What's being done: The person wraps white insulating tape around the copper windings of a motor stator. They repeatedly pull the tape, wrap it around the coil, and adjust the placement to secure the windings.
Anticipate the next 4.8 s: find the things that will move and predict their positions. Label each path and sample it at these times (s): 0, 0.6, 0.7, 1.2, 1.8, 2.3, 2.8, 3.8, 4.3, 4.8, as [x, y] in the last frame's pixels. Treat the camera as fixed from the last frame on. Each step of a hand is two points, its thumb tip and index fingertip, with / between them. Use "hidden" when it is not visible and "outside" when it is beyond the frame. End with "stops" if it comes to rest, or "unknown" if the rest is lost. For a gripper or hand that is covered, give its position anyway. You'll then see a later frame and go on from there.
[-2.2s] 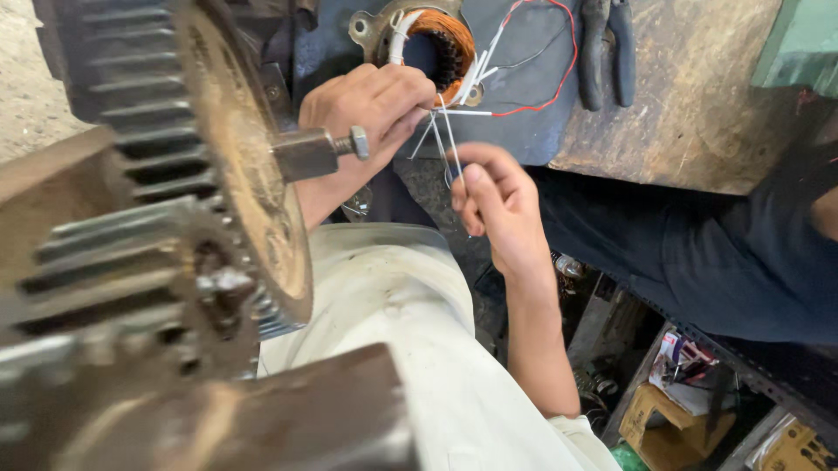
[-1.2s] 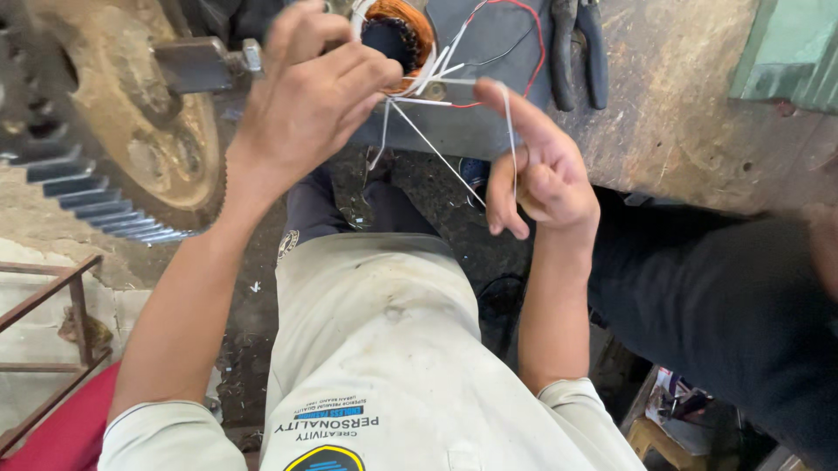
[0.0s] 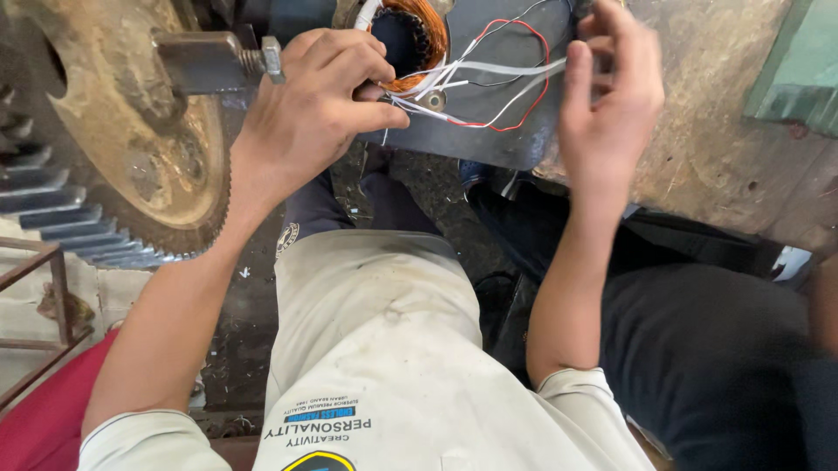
white insulating tape: [511, 69] [418, 73] [416, 71] [414, 75] [407, 98] [415, 97] [480, 82] [449, 71] [443, 72] [474, 67]
left hand: [374, 102]/[391, 119] [375, 96]/[378, 94] [375, 94]/[380, 93] [374, 93]/[392, 85] [381, 96]/[394, 85] [377, 97]/[398, 81] [374, 97]/[392, 82] stops
right hand: [567, 50]/[585, 11] [438, 101]/[430, 85] [434, 99]/[428, 82] [435, 91]/[429, 77] [423, 91]/[419, 76] [419, 91]/[415, 70] [519, 101]/[502, 81] [475, 81]/[485, 65] [466, 81]/[476, 53] [506, 74]/[516, 61]

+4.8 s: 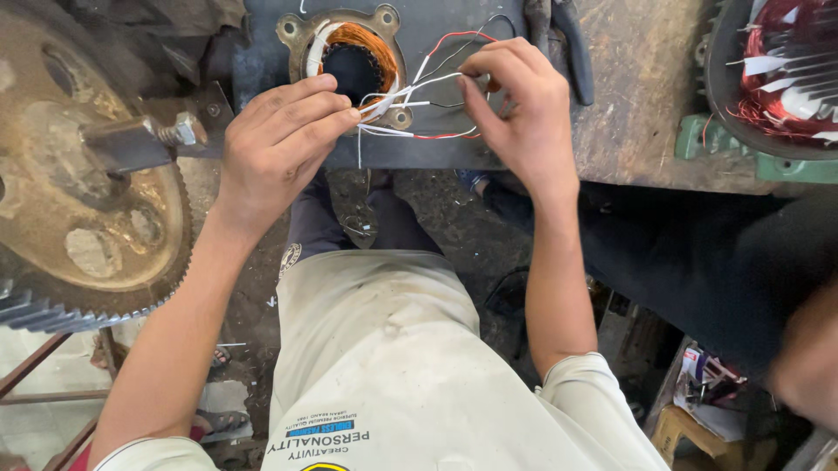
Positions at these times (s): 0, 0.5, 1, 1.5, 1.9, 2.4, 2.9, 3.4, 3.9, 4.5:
white insulating tape: [432, 81] [461, 82] [467, 58] [446, 57] [410, 83] [373, 101] [357, 116] stops
copper-wound motor stator with lead wires: [352, 69] [352, 69] [352, 69] [352, 67] [353, 67] [353, 70] [359, 97] [355, 76] [354, 73] [357, 67]
left hand: [345, 129]/[352, 115] [347, 128]/[353, 115] [344, 129]/[351, 115] [347, 127]/[351, 115] [346, 129]/[354, 114] [346, 128]/[352, 113] [334, 129]/[342, 117] [337, 123]/[350, 111] [321, 120]/[348, 110] [316, 125]/[349, 114]
right hand: [465, 82]/[471, 69] [519, 77]/[522, 47] [527, 55]/[532, 34] [448, 105]/[429, 91] [439, 103]/[425, 92] [400, 123]/[388, 107] [391, 115]/[381, 106] [381, 120]/[374, 101] [379, 118]/[372, 99] [383, 125]/[367, 109]

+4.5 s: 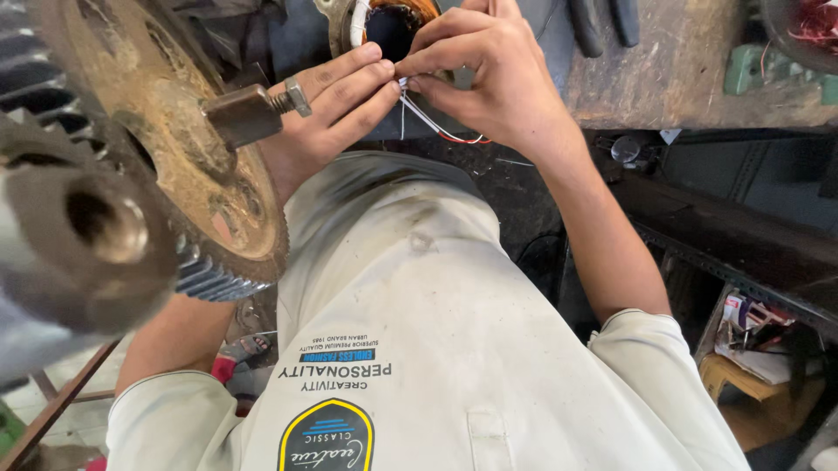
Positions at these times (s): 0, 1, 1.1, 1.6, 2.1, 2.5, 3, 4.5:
white insulating tape: [403, 84] [449, 53] [449, 53] [444, 51] [452, 52] [432, 56] [411, 66] [407, 68]
left hand: [357, 96]/[391, 80] [366, 98]/[393, 73] [367, 99]/[395, 73] [373, 97]/[393, 76] [374, 99]/[397, 73] [376, 101]/[397, 73] [379, 92]/[400, 70] [382, 90]/[399, 73]
right hand: [423, 89]/[408, 74] [462, 69]/[460, 26] [499, 57]/[502, 25] [458, 86]/[450, 57] [449, 98]/[447, 79] [445, 91]/[421, 70] [441, 78]/[435, 66] [441, 81]/[428, 71]

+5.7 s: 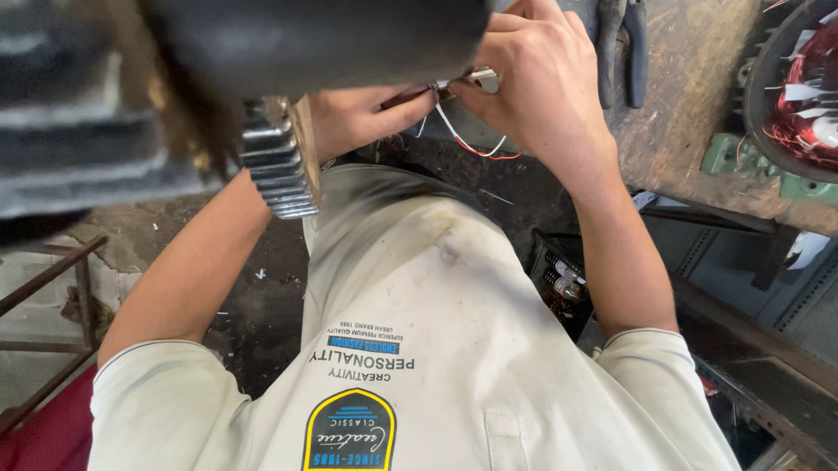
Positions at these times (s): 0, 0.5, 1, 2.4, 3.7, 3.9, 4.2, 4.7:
white insulating tape: [441, 86] [488, 151] [448, 75] [490, 70] [437, 89] stops
copper-wound motor stator with lead wires: hidden hidden [466, 25] [466, 28] [438, 32] stops
left hand: [419, 100]/[431, 86] [387, 79]/[392, 53] [401, 94]/[413, 72] [422, 97]/[424, 64] [417, 110]/[418, 78] [415, 106]/[417, 74] [413, 97]/[416, 64] [398, 90]/[401, 56]
right hand: [468, 91]/[461, 68] [473, 94]/[465, 62] [465, 102]/[467, 76] [465, 98]/[456, 82] [453, 99]/[448, 73] stops

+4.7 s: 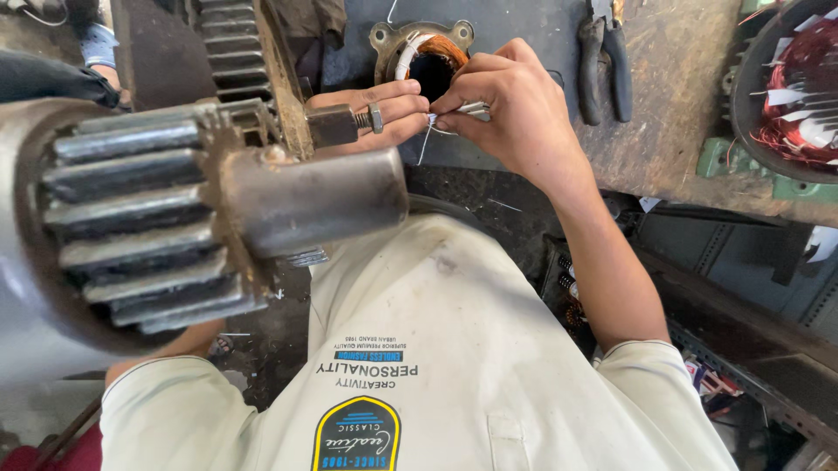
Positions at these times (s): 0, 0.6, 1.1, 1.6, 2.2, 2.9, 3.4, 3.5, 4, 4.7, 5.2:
white insulating tape: [431, 120] [452, 130] [439, 115] [437, 112] [434, 116] [433, 125] [434, 117] [438, 120] [520, 122] [499, 127] [412, 155]
copper-wound motor stator with lead wires: [429, 72] [430, 70] [437, 51] [442, 64] [428, 58] [425, 71] stops
left hand: [396, 129]/[396, 99] [369, 133]/[373, 98] [420, 122]/[422, 96] [410, 119]/[435, 105] [390, 125]/[428, 112] [386, 133]/[421, 125] [396, 127]/[422, 119] [394, 127]/[422, 117] [390, 130]/[428, 114] [396, 127]/[428, 115] [399, 136]/[426, 119]
right hand: [444, 128]/[440, 104] [447, 126]/[441, 102] [449, 115]/[452, 96] [451, 116]/[442, 97] [445, 119]/[447, 100] [441, 126]/[437, 108] [444, 124]/[437, 99] [444, 128]/[439, 97] [575, 126]/[576, 128] [507, 168]/[511, 150] [415, 152]/[439, 149]

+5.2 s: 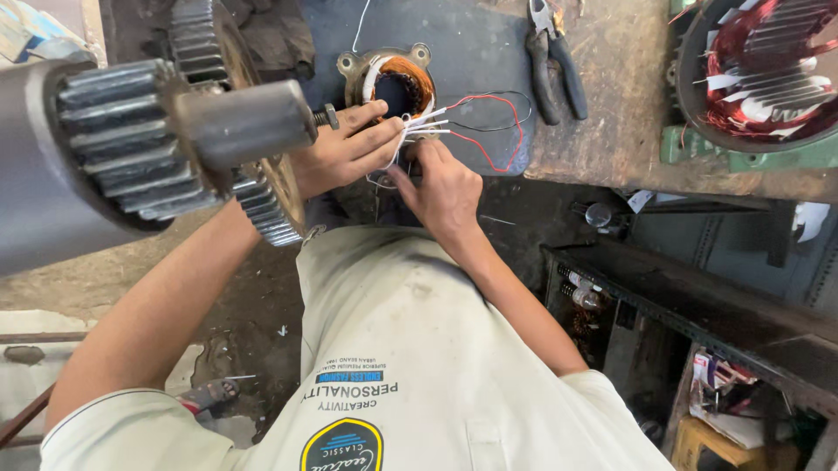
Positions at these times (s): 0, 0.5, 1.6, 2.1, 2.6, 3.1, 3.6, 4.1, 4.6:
white insulating tape: [390, 170] [420, 169] [435, 224] [409, 149] [412, 159] [421, 124] [423, 153] [428, 133] [429, 140]
copper-wound motor stator with lead wires: [397, 89] [397, 89] [398, 90] [398, 92] [418, 92] [423, 105] [404, 90] stops
left hand: [375, 152]/[397, 134] [370, 149]/[398, 133] [369, 149]/[400, 133] [375, 145]/[399, 130] [381, 145]/[401, 134] [391, 134]/[399, 123] [394, 132]/[405, 121] [404, 136]/[403, 118] [395, 139]/[400, 119]
right hand: [393, 166]/[414, 162] [423, 192]/[424, 190] [461, 315]/[463, 311] [409, 153]/[411, 170] [454, 147]/[431, 161] [413, 130]/[409, 115] [434, 134]/[429, 129] [415, 137]/[419, 138] [404, 133]/[403, 131]

